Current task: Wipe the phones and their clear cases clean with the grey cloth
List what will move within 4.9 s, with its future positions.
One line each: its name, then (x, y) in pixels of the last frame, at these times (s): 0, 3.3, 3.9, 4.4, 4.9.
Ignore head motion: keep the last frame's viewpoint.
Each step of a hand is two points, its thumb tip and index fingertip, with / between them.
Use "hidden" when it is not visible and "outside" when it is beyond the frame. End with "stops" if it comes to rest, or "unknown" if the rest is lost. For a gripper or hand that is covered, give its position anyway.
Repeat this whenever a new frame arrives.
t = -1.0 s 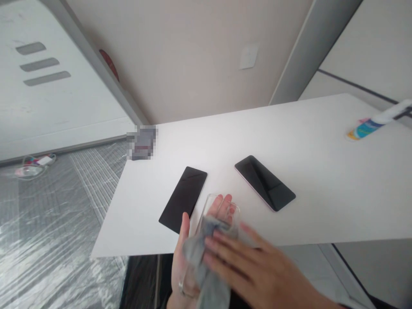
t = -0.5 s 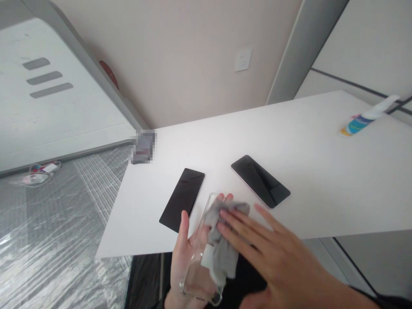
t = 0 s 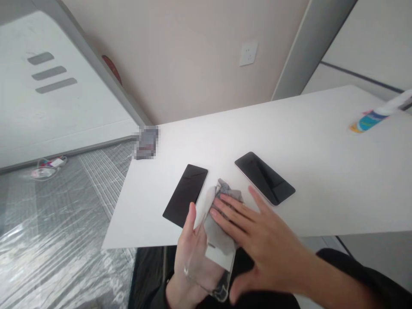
grey cleaning cloth: (222, 219) (211, 248) (206, 225) (195, 259) (241, 203)
clear phone case: (211, 246) hidden (184, 255) (165, 213) (219, 210)
right hand: (213, 306)/(204, 232) (191, 280)/(179, 253) (184, 278)/(176, 239) (186, 279)/(173, 244) unknown

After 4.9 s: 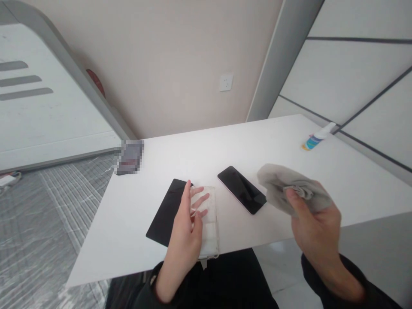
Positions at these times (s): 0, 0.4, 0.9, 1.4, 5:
grey cleaning cloth: (225, 212) (243, 186) (247, 185) (280, 170) hidden
clear phone case: (205, 221) (210, 213) (207, 214) stops
lilac-backed phone: (242, 190) (240, 188) (241, 189) (264, 182) (188, 240)
left hand: (198, 206)/(190, 180) (212, 225)/(217, 208) (213, 247)/(220, 224) (212, 265)/(222, 237) (155, 214)/(188, 200)

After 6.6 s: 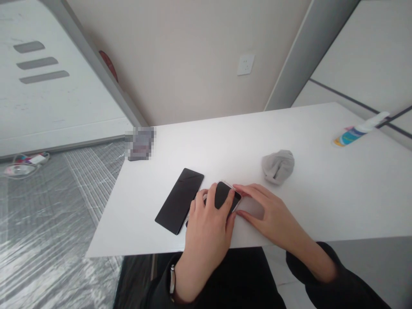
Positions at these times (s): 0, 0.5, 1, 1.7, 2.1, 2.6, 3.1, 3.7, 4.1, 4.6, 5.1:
clear phone case: (216, 206) (216, 209) (223, 214) (236, 220) (214, 205) (223, 210) (239, 254) (221, 211) (227, 199) (225, 202) (234, 185)
lilac-backed phone: (218, 204) (218, 207) (226, 214) (235, 220) (213, 205) (223, 210) (237, 254) (215, 212) (222, 199) (224, 203) (241, 196)
black phone: (180, 201) (180, 201) (180, 201) (180, 201) (180, 201) (180, 201) (180, 201) (185, 202) (199, 203) (198, 202) (201, 192)
left hand: (228, 211)/(232, 190) (238, 211)/(230, 193) (226, 203)/(224, 191) (237, 245)/(241, 235) (216, 227)/(219, 214) (215, 236)/(221, 224) (189, 251)/(207, 240) (191, 229)/(189, 203) (208, 233)/(208, 205) (217, 230)/(224, 209) (229, 238)/(234, 210)
right hand: (238, 205)/(231, 187) (239, 196)/(231, 185) (233, 187)/(230, 188) (250, 172)/(231, 181) (226, 238)/(222, 242) (244, 217)/(229, 214) (267, 231)/(256, 220) (234, 181)/(235, 193) (226, 171)/(225, 174) (225, 171)/(222, 173) (275, 175)/(277, 180)

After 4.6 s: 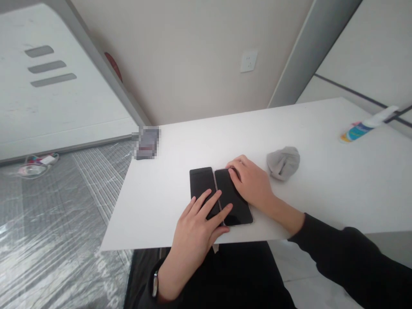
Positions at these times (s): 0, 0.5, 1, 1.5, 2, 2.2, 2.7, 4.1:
grey cleaning cloth: (283, 163) (288, 158) (296, 209) (304, 180) (288, 189) (284, 192) (276, 185) (276, 185)
clear phone case: (233, 197) (234, 188) stops
black phone: (205, 197) (209, 189) stops
left hand: (225, 225)/(231, 205) (238, 232)/(242, 205) (284, 216)/(282, 203) (259, 169)/(268, 170) (304, 227)/(294, 218) (273, 208)/(271, 190) (262, 209)/(267, 179) (228, 219)/(238, 194)
right hand: (232, 168)/(228, 170) (282, 171)/(284, 176) (345, 194)/(319, 202) (361, 148)/(346, 152) (359, 192)/(347, 201) (329, 183)/(310, 178) (328, 156)/(322, 146) (296, 177)/(281, 170)

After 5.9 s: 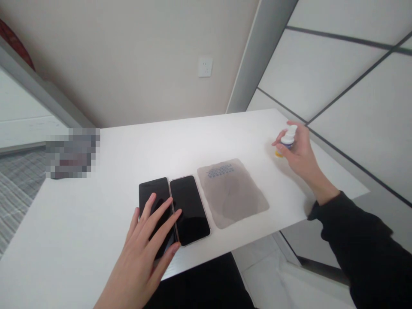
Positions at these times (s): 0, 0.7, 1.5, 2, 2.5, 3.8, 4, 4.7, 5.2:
grey cleaning cloth: (232, 192) (232, 192) (228, 159) (140, 243) (147, 222) (150, 223) (148, 222) (130, 252) (154, 216)
black phone: (158, 215) (158, 215) (129, 238) (130, 233) (110, 252) (110, 260) (112, 256) (131, 236) (131, 245)
left hand: (170, 238)/(180, 214) (166, 233)/(172, 208) (134, 261)/(92, 230) (134, 274)/(74, 252) (122, 272)/(70, 251) (118, 282)/(71, 251) (118, 283)/(71, 253) (131, 278)/(78, 258) (138, 278)/(89, 257)
right hand: (274, 143)/(281, 126) (242, 195)/(235, 178) (218, 187)/(222, 187) outside/(120, 246) outside/(122, 236) outside/(126, 242) outside/(121, 246) outside/(111, 259) outside/(128, 242)

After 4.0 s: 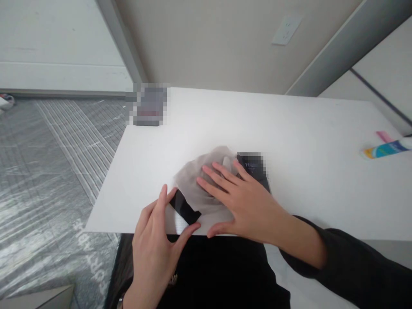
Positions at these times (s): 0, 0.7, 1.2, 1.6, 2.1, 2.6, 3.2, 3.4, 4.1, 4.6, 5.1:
grey cleaning cloth: (206, 182) (190, 202) (213, 180) (210, 197) (198, 192) (195, 205) (194, 205) (193, 203) (207, 173) (203, 192) (208, 190)
black phone: (196, 199) (207, 188) (202, 196) (207, 191) (198, 197) (204, 185) (204, 183) (202, 183) (196, 199) (195, 200) (193, 216)
left hand: (193, 221)/(163, 185) (194, 222)/(163, 191) (196, 224)/(169, 193) (196, 222)/(169, 192) (192, 223)/(163, 191) (188, 220)/(167, 190) (184, 220)/(164, 190) (185, 221)/(164, 192) (188, 220)/(165, 193) (190, 221)/(165, 194) (186, 240)/(172, 214)
right hand: (194, 271)/(190, 194) (191, 279)/(183, 201) (203, 252)/(197, 193) (207, 268)/(201, 197) (181, 266)/(180, 197) (196, 269)/(189, 195) (198, 282)/(193, 199) (192, 282)/(193, 196) (184, 251)/(190, 183) (196, 254)/(196, 188) (221, 202)/(202, 187)

